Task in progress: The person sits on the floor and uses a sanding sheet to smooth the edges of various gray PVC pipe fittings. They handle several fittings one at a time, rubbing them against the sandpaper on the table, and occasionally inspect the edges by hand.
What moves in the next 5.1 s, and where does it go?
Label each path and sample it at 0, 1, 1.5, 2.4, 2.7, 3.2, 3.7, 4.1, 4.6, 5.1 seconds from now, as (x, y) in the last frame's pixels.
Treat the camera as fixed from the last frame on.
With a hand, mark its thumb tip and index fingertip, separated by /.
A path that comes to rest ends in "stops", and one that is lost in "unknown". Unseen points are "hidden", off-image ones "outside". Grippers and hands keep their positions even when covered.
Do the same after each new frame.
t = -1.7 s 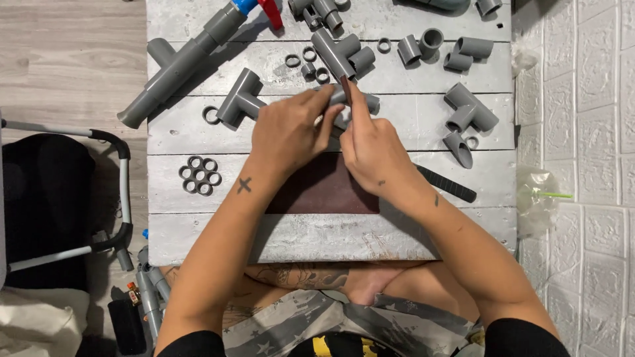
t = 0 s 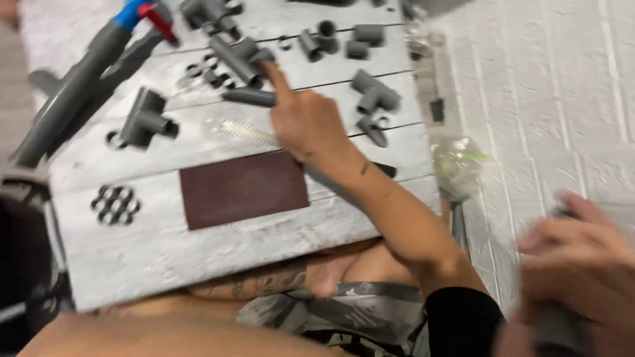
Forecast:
short gray PVC pipe: (559, 297) (242, 87) (242, 91) (232, 101) (228, 88) (241, 92) (249, 88) (257, 88) (254, 87) (241, 84)
small folded piece of maroon sandpaper: (267, 76) (256, 78) (255, 79) (251, 79) (258, 75) (259, 84) (264, 90) (270, 92) (271, 96) (272, 80)
left hand: (560, 290)/(561, 262) (249, 96)/(239, 77) (253, 97)/(249, 86) (241, 96)/(258, 98) (236, 92)/(233, 69) (245, 97)/(242, 81) (250, 97)/(247, 74) (247, 94)/(255, 73) (247, 92)/(250, 71) (249, 94)/(244, 73)
right hand: (282, 108)/(270, 60) (276, 115)/(252, 63) (273, 113)/(252, 62) (276, 109)/(246, 60) (275, 104)/(256, 55) (272, 113)/(254, 69) (270, 115)/(258, 76) (267, 114)/(255, 76) (271, 110)/(258, 83) (279, 108)/(267, 64)

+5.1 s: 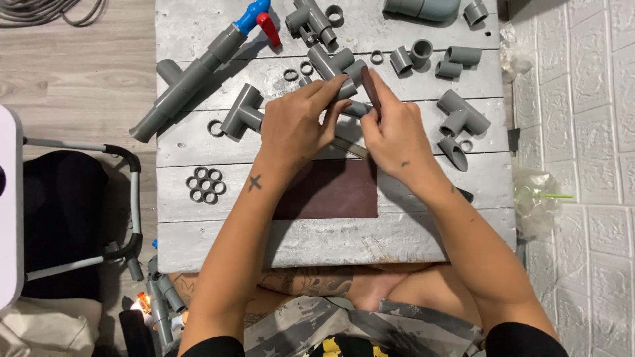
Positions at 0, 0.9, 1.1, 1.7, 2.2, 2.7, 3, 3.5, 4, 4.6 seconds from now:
short gray PVC pipe: (340, 91) (336, 94) (339, 96) (341, 94) (342, 92) (343, 90) (331, 86) (334, 87) (327, 89) (326, 86)
small folded piece of maroon sandpaper: (370, 90) (354, 87) (352, 82) (351, 85) (353, 84) (356, 84) (351, 96) (351, 92) (348, 98) (348, 102)
left hand: (346, 101)/(345, 81) (345, 98)/(340, 87) (342, 97)/(338, 88) (345, 101)/(340, 88) (345, 96)/(344, 86) (348, 95)/(342, 82) (337, 92)/(330, 77) (341, 93)/(340, 79) (334, 94)/(331, 79) (333, 90)/(327, 77)
right hand: (372, 117)/(367, 74) (354, 116)/(356, 65) (353, 114)/(351, 65) (353, 107)/(347, 64) (352, 105)/(353, 63) (362, 107)/(354, 60) (353, 117)/(345, 74) (354, 115)/(350, 68) (352, 126)/(342, 79) (354, 123)/(344, 79)

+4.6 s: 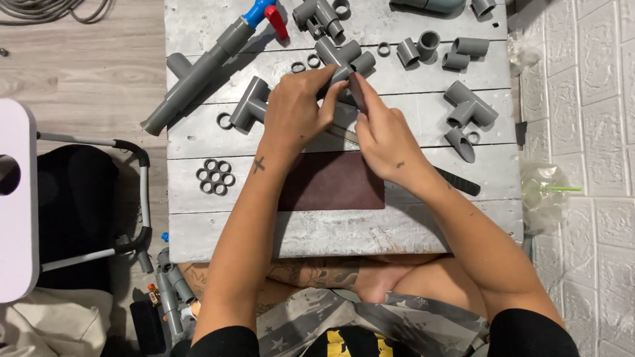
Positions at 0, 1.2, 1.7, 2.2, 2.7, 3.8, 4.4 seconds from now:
short gray PVC pipe: (335, 78) (341, 87) (339, 85) (349, 92) (334, 82) (344, 99) (336, 93)
small folded piece of maroon sandpaper: (357, 93) (364, 90) (371, 83) (368, 89) (373, 66) (372, 82) (368, 79)
left hand: (342, 82)/(336, 69) (352, 89)/(345, 85) (351, 87)/(345, 82) (359, 96)/(359, 91) (342, 75)/(348, 85) (355, 87)/(345, 109) (349, 82)/(356, 93)
right hand: (363, 114)/(353, 71) (371, 112)/(361, 69) (378, 101)/(367, 59) (372, 110)/(365, 64) (385, 77)/(372, 54) (374, 93)/(358, 67) (376, 93)/(361, 65)

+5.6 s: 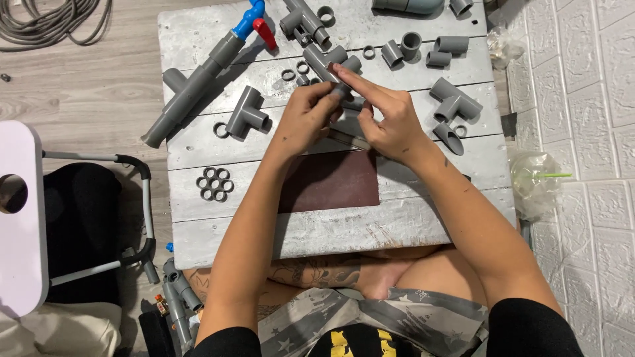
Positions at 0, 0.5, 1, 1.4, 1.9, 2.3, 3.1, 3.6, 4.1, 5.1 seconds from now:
short gray PVC pipe: (331, 102) (327, 111) (334, 118) (325, 105) (316, 106) (291, 85) (310, 85) (314, 84) (326, 91) (307, 83)
small folded piece of maroon sandpaper: (344, 78) (344, 82) (340, 86) (338, 84) (337, 88) (361, 74) (351, 83) (366, 78) (375, 74) (363, 82)
left hand: (341, 92)/(332, 114) (334, 97)/(342, 106) (341, 102)/(344, 121) (336, 92)/(346, 98) (339, 104)/(346, 109) (310, 87)/(317, 82) (338, 86)/(333, 79) (341, 85)/(341, 80) (326, 85)/(332, 104) (331, 80)/(331, 83)
right hand: (368, 107)/(341, 70) (366, 109)/(341, 81) (370, 110)/(343, 83) (360, 110)/(343, 85) (364, 102)/(344, 83) (378, 75)/(364, 63) (361, 83)/(365, 66) (367, 83)/(383, 70) (372, 81)/(366, 46) (367, 78)/(368, 70)

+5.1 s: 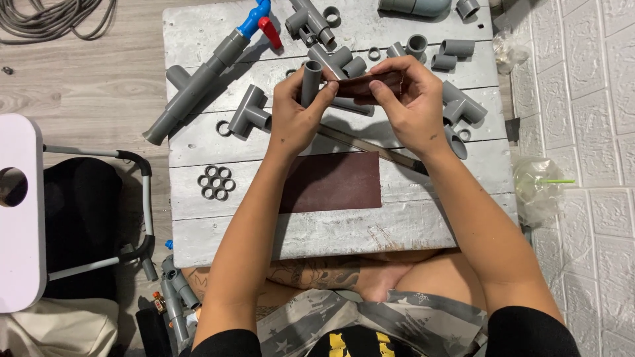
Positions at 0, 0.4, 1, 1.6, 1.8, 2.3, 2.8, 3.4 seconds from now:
short gray PVC pipe: (311, 84) (306, 83) (332, 99) (331, 103) (333, 107) (328, 107) (325, 116) (320, 118)
small folded piece of maroon sandpaper: (367, 85) (361, 91) (366, 79) (363, 88) (351, 87) stops
left hand: (335, 82)/(334, 86) (329, 80)/(333, 87) (330, 87)/(344, 107) (333, 88)/(334, 110) stops
right hand: (371, 82)/(372, 73) (366, 87)/(368, 78) (371, 84)/(360, 66) (362, 94)/(348, 75) (360, 98)/(345, 79) (366, 95)/(347, 74) (366, 97)/(347, 74) (365, 101)/(345, 77)

